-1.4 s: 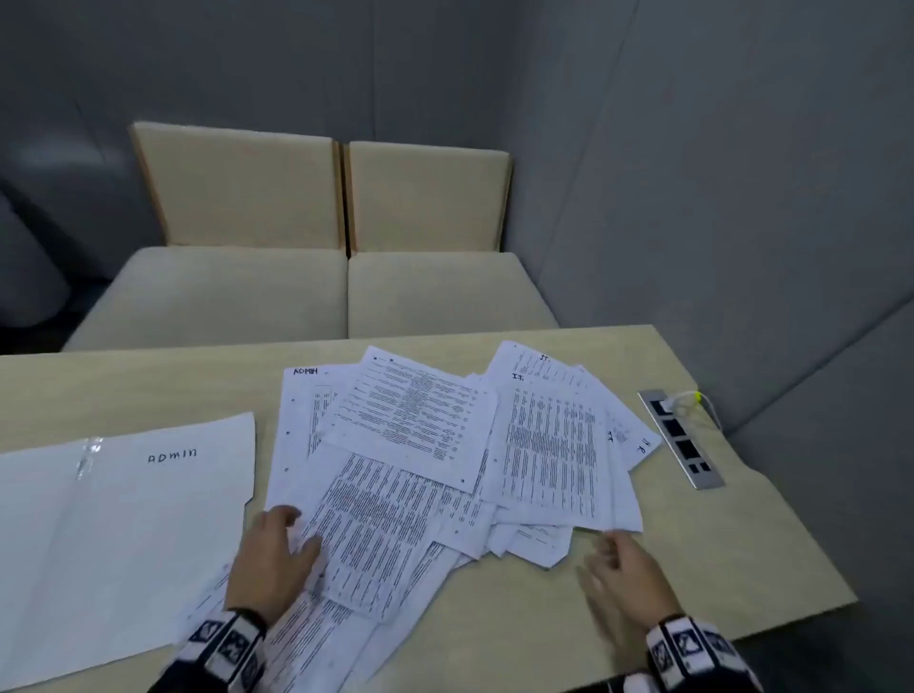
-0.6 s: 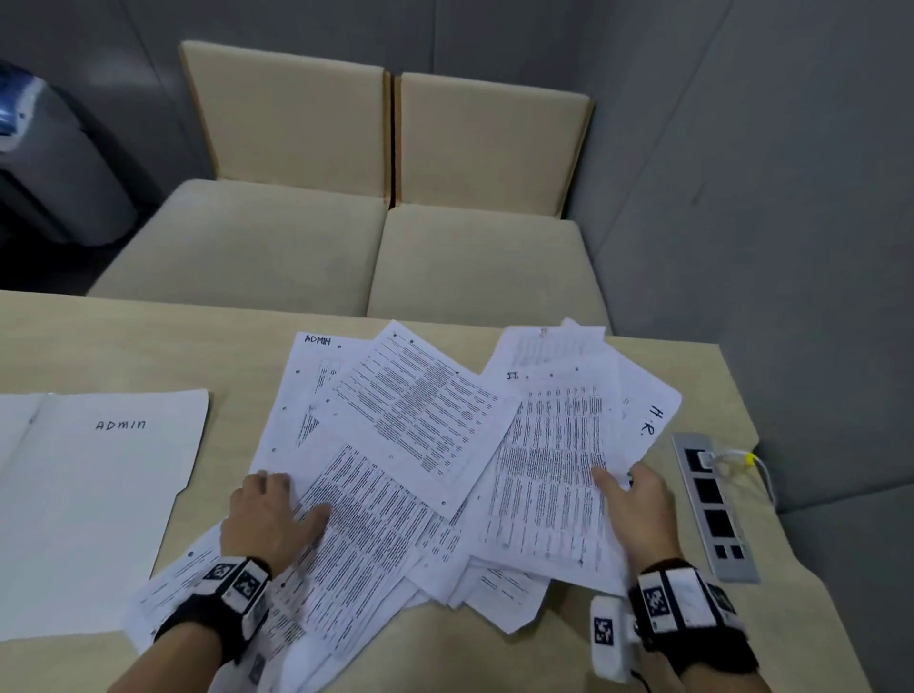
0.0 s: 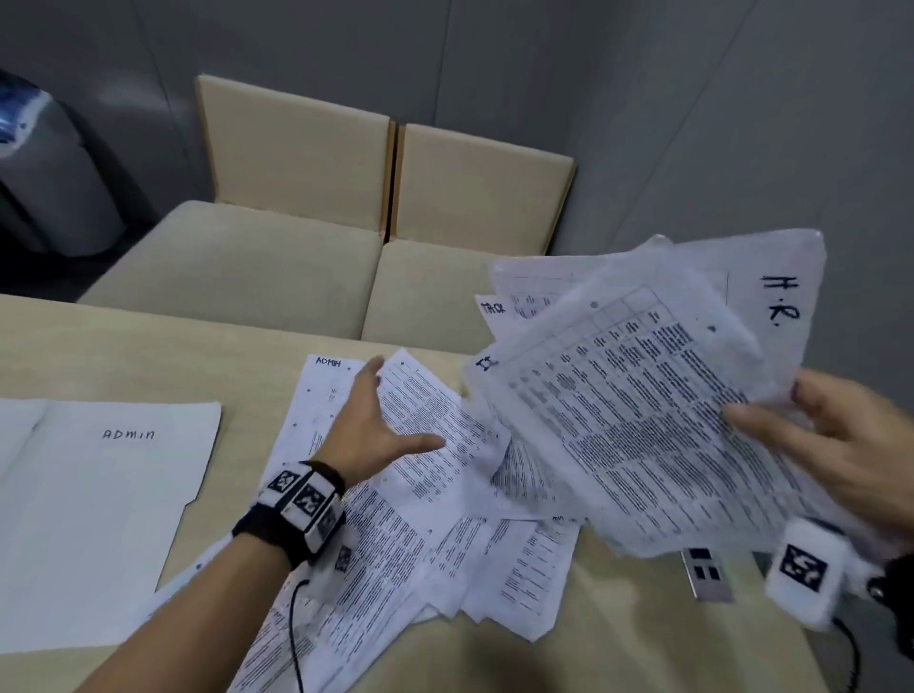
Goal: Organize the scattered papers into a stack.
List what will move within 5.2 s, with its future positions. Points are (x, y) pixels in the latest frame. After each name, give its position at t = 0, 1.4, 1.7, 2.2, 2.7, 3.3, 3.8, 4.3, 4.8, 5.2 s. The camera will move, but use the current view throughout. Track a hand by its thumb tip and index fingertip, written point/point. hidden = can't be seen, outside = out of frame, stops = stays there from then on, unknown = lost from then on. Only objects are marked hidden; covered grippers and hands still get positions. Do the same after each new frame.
stack of printed papers: (643, 400) (422, 477) (431, 513) (422, 520) (440, 511) (444, 510) (403, 501) (533, 471) (556, 466) (553, 421)
left hand: (444, 438)/(382, 358) (348, 490)/(313, 498) (364, 506)/(352, 499) (348, 490)/(352, 508) (340, 536)/(343, 499) (360, 504)/(355, 512) (361, 503)/(352, 485) (376, 445)/(334, 476) (349, 450)/(348, 437) (394, 484)/(403, 479)
right hand: (730, 414)/(707, 400) (532, 436)/(525, 457) (511, 549)/(508, 555) (486, 540)/(482, 532) (515, 517)/(524, 521) (500, 536)/(497, 519) (439, 508)/(445, 502) (573, 474)/(578, 478) (598, 447)/(595, 444) (608, 443)/(587, 430)

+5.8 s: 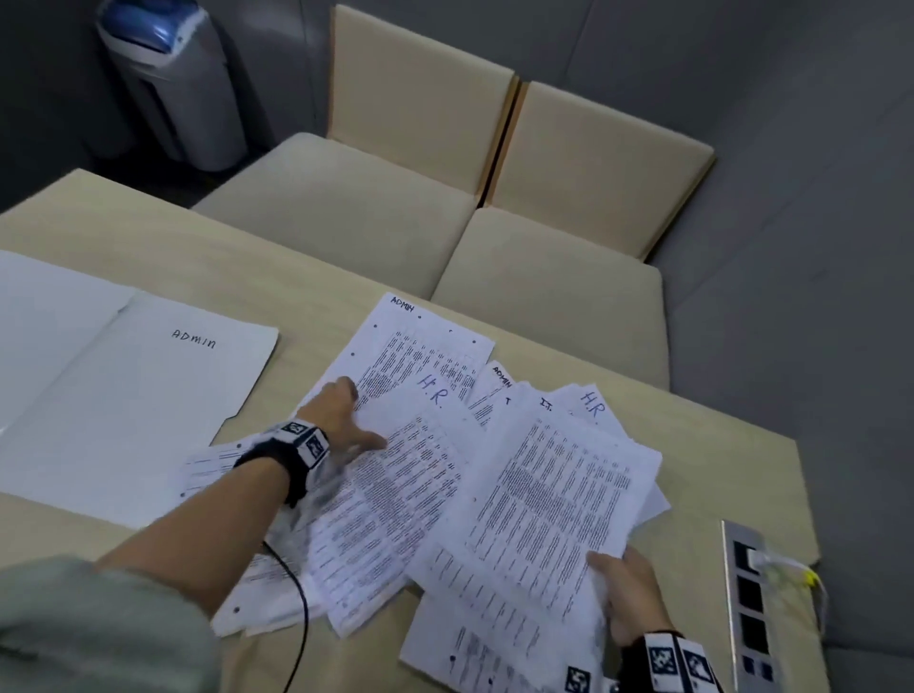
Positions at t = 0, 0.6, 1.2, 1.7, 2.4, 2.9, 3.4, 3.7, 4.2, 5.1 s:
stack of printed papers: (536, 522) (500, 515) (657, 426) (646, 417) (498, 478) (444, 406) (481, 500) (563, 464) (552, 524) (547, 494)
left hand: (389, 442)/(353, 404) (394, 406)/(368, 391) (315, 372)/(308, 364) (336, 498)/(305, 457) (312, 503)/(297, 494) (338, 392)/(352, 373) (443, 487)/(407, 435) (394, 466)/(326, 439) (415, 466)/(404, 414) (423, 401)/(411, 424)
right hand: (587, 559)/(586, 542) (543, 529)/(549, 516) (672, 469)/(673, 446) (676, 456)/(678, 444) (543, 477)/(554, 465) (553, 493)/(557, 466) (508, 482)/(509, 485) (598, 482)/(607, 470) (599, 549)/(597, 544) (641, 478)/(639, 483)

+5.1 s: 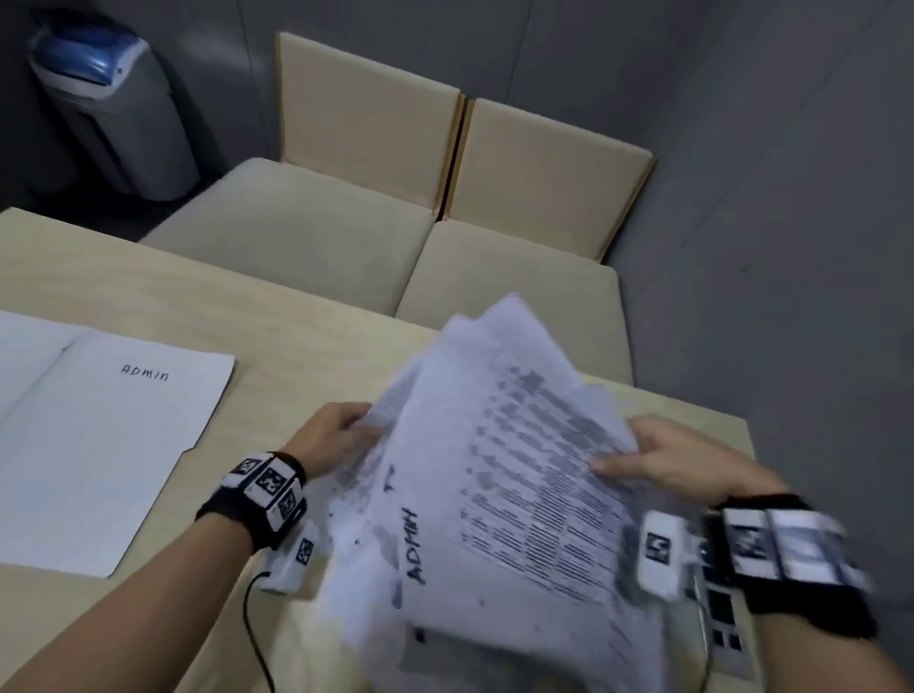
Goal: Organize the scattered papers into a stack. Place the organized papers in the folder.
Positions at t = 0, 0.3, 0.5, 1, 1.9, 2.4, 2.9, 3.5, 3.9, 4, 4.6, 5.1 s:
stack of printed papers: (507, 493) (425, 462) (533, 421) (505, 476) (480, 487) (449, 497) (465, 339) (411, 396) (400, 382) (370, 350) (349, 367) (342, 384)
left hand: (382, 414)/(372, 439) (215, 521)/(271, 522) (387, 499)/(375, 486) (384, 468)/(387, 455) (398, 469)/(395, 472) (416, 474)/(384, 464) (406, 398)/(401, 357) (365, 367)/(354, 345) (341, 361)/(337, 357) (314, 335)/(319, 331) (256, 364)/(259, 330) (284, 365)/(276, 343)
right hand: (591, 468)/(590, 473) (500, 433)/(499, 426) (589, 428)/(583, 429) (551, 492)/(560, 509) (532, 491)/(551, 484) (486, 496)/(489, 468) (520, 412)/(525, 383) (460, 404)/(465, 388) (408, 440)/(444, 411) (412, 433)/(478, 423) (419, 386)/(429, 357) (425, 390)/(436, 322)

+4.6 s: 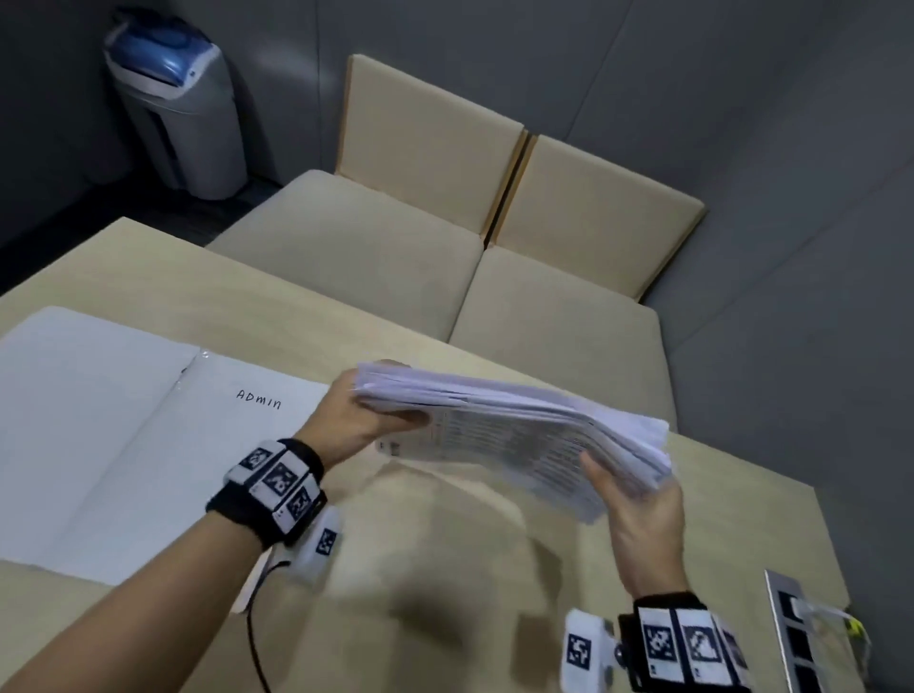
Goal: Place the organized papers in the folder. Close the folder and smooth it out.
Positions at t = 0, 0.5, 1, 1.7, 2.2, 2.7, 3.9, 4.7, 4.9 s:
stack of printed papers: (517, 433) (500, 445) (496, 443) (513, 411) (481, 417) (473, 419) (237, 460) (239, 473) (227, 474)
white ADMIN folder: (131, 450) (131, 450) (131, 450) (131, 450) (131, 450) (131, 450) (131, 450) (85, 438) (152, 447)
left hand: (423, 420)/(422, 385) (436, 419)/(423, 394) (439, 409)/(435, 389) (429, 381)/(427, 359) (437, 394)/(413, 362) (438, 386)/(431, 381) outside outside (17, 399)/(60, 393)
right hand: (589, 460)/(599, 432) (583, 461)/(611, 401) (591, 460)/(583, 453) (574, 439)/(585, 412) (552, 422)/(554, 377) (535, 429)/(564, 364) (294, 493)/(298, 472) (286, 504)/(311, 490) (281, 489)/(299, 489)

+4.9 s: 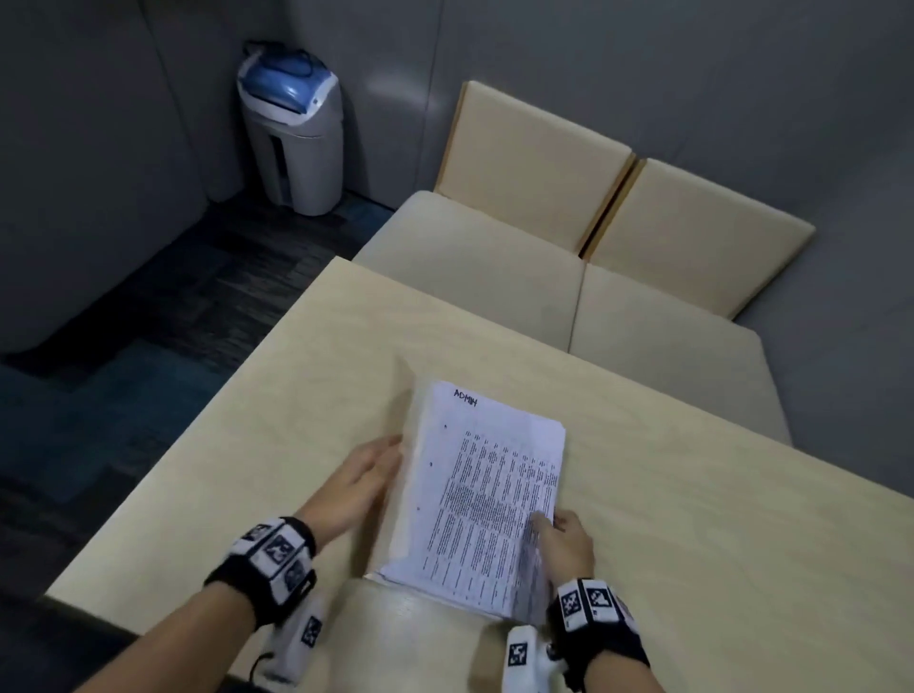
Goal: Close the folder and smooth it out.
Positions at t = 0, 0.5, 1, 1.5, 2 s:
white ADMIN folder: (403, 472) (473, 506) (435, 435) (444, 399) (367, 391)
left hand: (399, 444)/(407, 436) (448, 498)/(416, 454) (423, 427)/(425, 393) (354, 416)/(357, 414) (287, 373)/(265, 369)
right hand: (540, 517)/(544, 516) (529, 525)/(526, 518) (476, 506)/(475, 480) (472, 429)/(477, 417) (482, 455)/(486, 460)

